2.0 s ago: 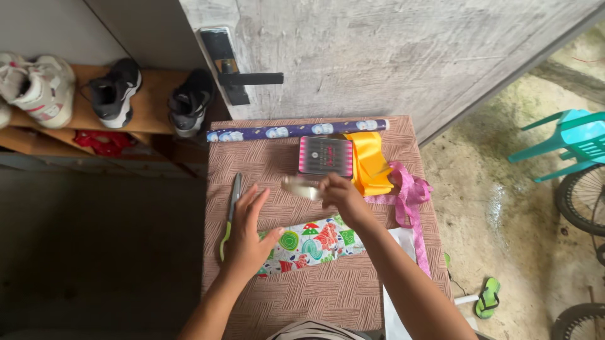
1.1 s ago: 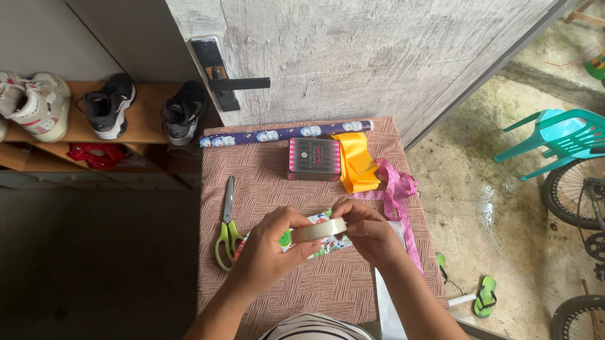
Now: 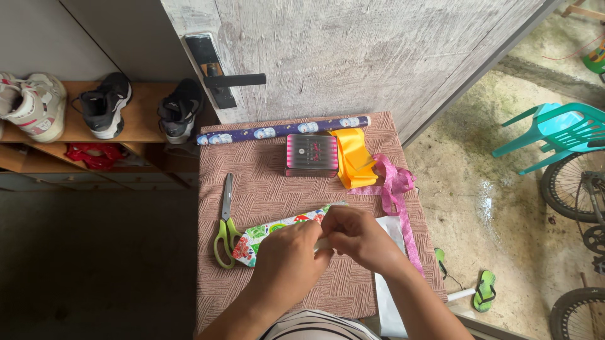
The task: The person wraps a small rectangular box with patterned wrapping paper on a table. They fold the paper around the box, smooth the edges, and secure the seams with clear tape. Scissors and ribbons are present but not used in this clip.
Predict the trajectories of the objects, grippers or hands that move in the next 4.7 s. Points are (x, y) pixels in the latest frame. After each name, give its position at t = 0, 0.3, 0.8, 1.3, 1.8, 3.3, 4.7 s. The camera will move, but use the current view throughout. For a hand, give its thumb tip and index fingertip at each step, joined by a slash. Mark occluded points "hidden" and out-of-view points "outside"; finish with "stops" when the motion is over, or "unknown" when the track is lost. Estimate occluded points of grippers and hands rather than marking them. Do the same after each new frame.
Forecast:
roll of clear tape: (322, 243) (323, 245) (322, 246) (316, 250) (318, 198) (321, 229) (327, 242)
left hand: (329, 248)/(315, 241) (331, 250)/(317, 243) (334, 258)/(322, 243) (328, 258)/(319, 255) (325, 238)/(309, 218) (329, 240)/(328, 234) (331, 248)/(334, 248)
right hand: (323, 241)/(326, 238) (332, 241)/(326, 237) (336, 245)/(329, 242) (340, 245)/(333, 249) (348, 214)/(343, 219) (340, 240)/(346, 232) (347, 244)/(341, 233)

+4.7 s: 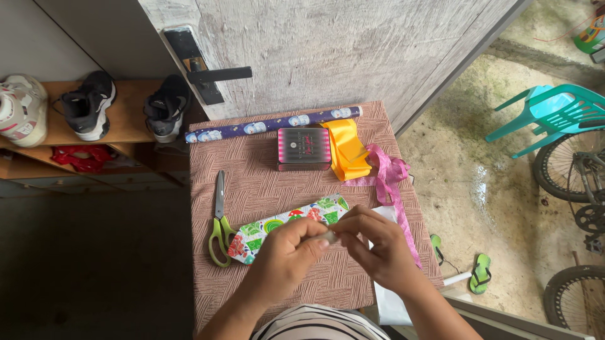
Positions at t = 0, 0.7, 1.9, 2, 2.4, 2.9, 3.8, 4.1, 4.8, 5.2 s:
roll of clear tape: (321, 238) (319, 218) (316, 214) (316, 218) (300, 206) (298, 207) (296, 209) (304, 198) (298, 201) (294, 201)
green-handled scissors: (219, 220) (219, 220) (219, 220) (219, 220) (219, 220) (218, 219) (240, 239) (295, 258) (301, 241) (301, 242)
left hand: (325, 244)/(329, 244) (317, 241)/(312, 235) (315, 234)/(313, 228) (313, 236)/(308, 230) (245, 218)/(246, 205) (226, 249)/(210, 236) (260, 247)/(259, 243) (296, 290)/(304, 275) (308, 264)/(314, 257) (308, 266)/(316, 258)
right hand: (342, 239)/(335, 229) (350, 212)/(350, 213) (335, 213)/(332, 216) (341, 205)/(338, 208) (335, 218)/(338, 222) (341, 217)/(337, 224) (339, 208)/(336, 213) (345, 198)/(340, 201) (340, 202)/(336, 204) (336, 202)/(333, 205)

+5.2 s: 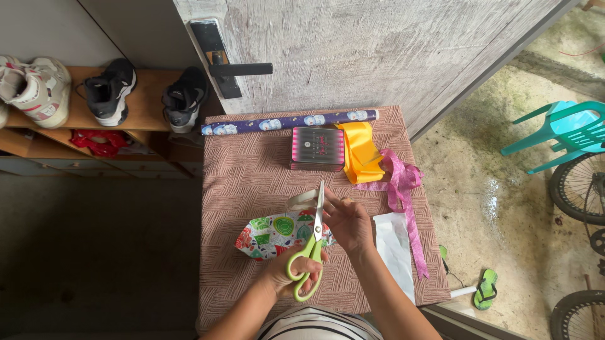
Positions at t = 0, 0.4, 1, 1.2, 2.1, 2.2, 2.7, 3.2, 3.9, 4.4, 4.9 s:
roll of clear tape: (305, 199) (315, 199) (329, 201) (328, 196) (321, 134) (326, 138) (334, 135) (360, 182) stops
green-handled scissors: (315, 242) (314, 242) (338, 243) (337, 241) (317, 180) (317, 184) (315, 173) (324, 180) (313, 187) stops
small strip of clear tape: hidden hidden hidden (354, 206) (370, 172) (372, 175) (379, 187) (371, 198) (361, 210) (364, 198) (360, 204)
left hand: (316, 265)/(324, 258) (303, 248)/(327, 254) (331, 254)/(345, 258) (332, 252)/(346, 254) (321, 203)/(315, 198) (315, 206)/(304, 197) (303, 191)/(294, 170) (335, 188)/(332, 187) (356, 210)/(353, 206) (341, 193)/(349, 196) (355, 203)/(362, 198)
right hand: (347, 204)/(344, 206) (345, 204)/(341, 204) (371, 205)/(369, 204) (372, 201)/(369, 202) (377, 161)/(376, 162) (380, 163)/(379, 164) (386, 183)/(384, 184) (374, 203)/(377, 202) (367, 216)/(366, 211) (370, 208)/(373, 202) (367, 208)/(362, 212)

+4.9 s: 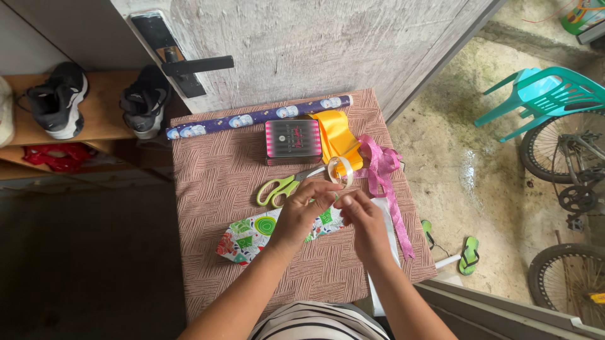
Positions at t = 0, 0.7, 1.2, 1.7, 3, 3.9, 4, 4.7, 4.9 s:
small strip of clear tape: (337, 196) (334, 201) (329, 198) (333, 209) (342, 229) (329, 236) (334, 231) (333, 225) (333, 224)
left hand: (332, 196)/(338, 190) (332, 204)/(321, 182) (319, 205)/(318, 197) (316, 213)/(310, 196) (338, 225)/(330, 222) (323, 232)/(326, 230) (330, 229)/(329, 228) (320, 225)/(321, 224) (318, 221)/(320, 222)
right hand: (345, 199)/(341, 203) (338, 203)/(343, 197) (339, 204)/(332, 207) (342, 209)/(350, 210) (333, 229)/(353, 223) (327, 243)/(347, 223) (328, 239)/(348, 219) (341, 227)/(345, 225) (342, 225)/(344, 223)

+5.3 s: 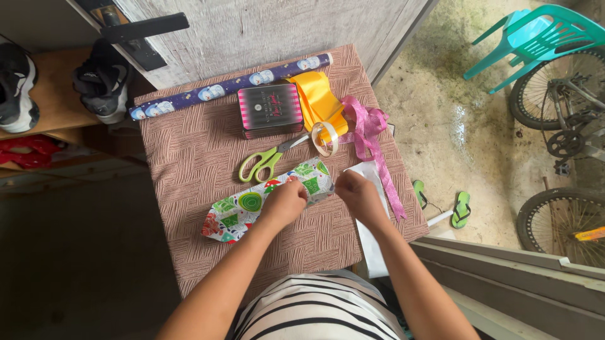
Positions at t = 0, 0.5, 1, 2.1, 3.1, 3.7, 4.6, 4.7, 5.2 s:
left hand: (302, 198)/(303, 195) (315, 187)/(306, 189) (307, 181)/(305, 182) (308, 186)/(306, 190) (308, 198)/(301, 198) (305, 193)/(300, 190) (308, 195)/(299, 189) (308, 195)/(299, 190) (291, 193)/(292, 190)

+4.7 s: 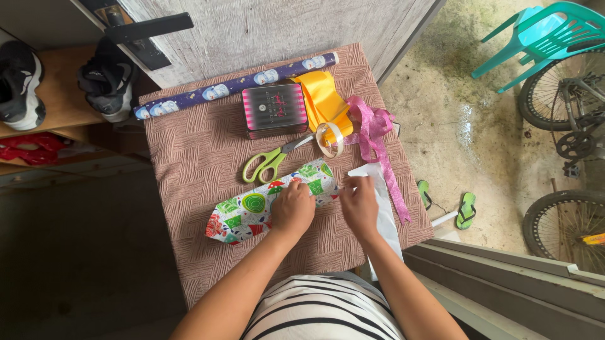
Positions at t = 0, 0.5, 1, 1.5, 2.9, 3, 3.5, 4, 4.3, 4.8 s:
left hand: (314, 198)/(305, 192) (296, 196)/(298, 192) (306, 216)/(315, 205) (308, 221)/(315, 205) (308, 221)/(312, 199) (309, 221)/(312, 198) (308, 222)/(314, 197) (289, 208)/(283, 182) (259, 187)/(249, 178) (212, 191)/(208, 195)
right hand: (340, 190)/(347, 185) (337, 192)/(340, 182) (337, 193)/(343, 192) (328, 193)/(330, 186) (335, 194)/(336, 194) (333, 193)/(334, 194) (336, 194)/(339, 193) (367, 178)/(365, 181) (328, 222)/(326, 223) (307, 230)/(307, 234)

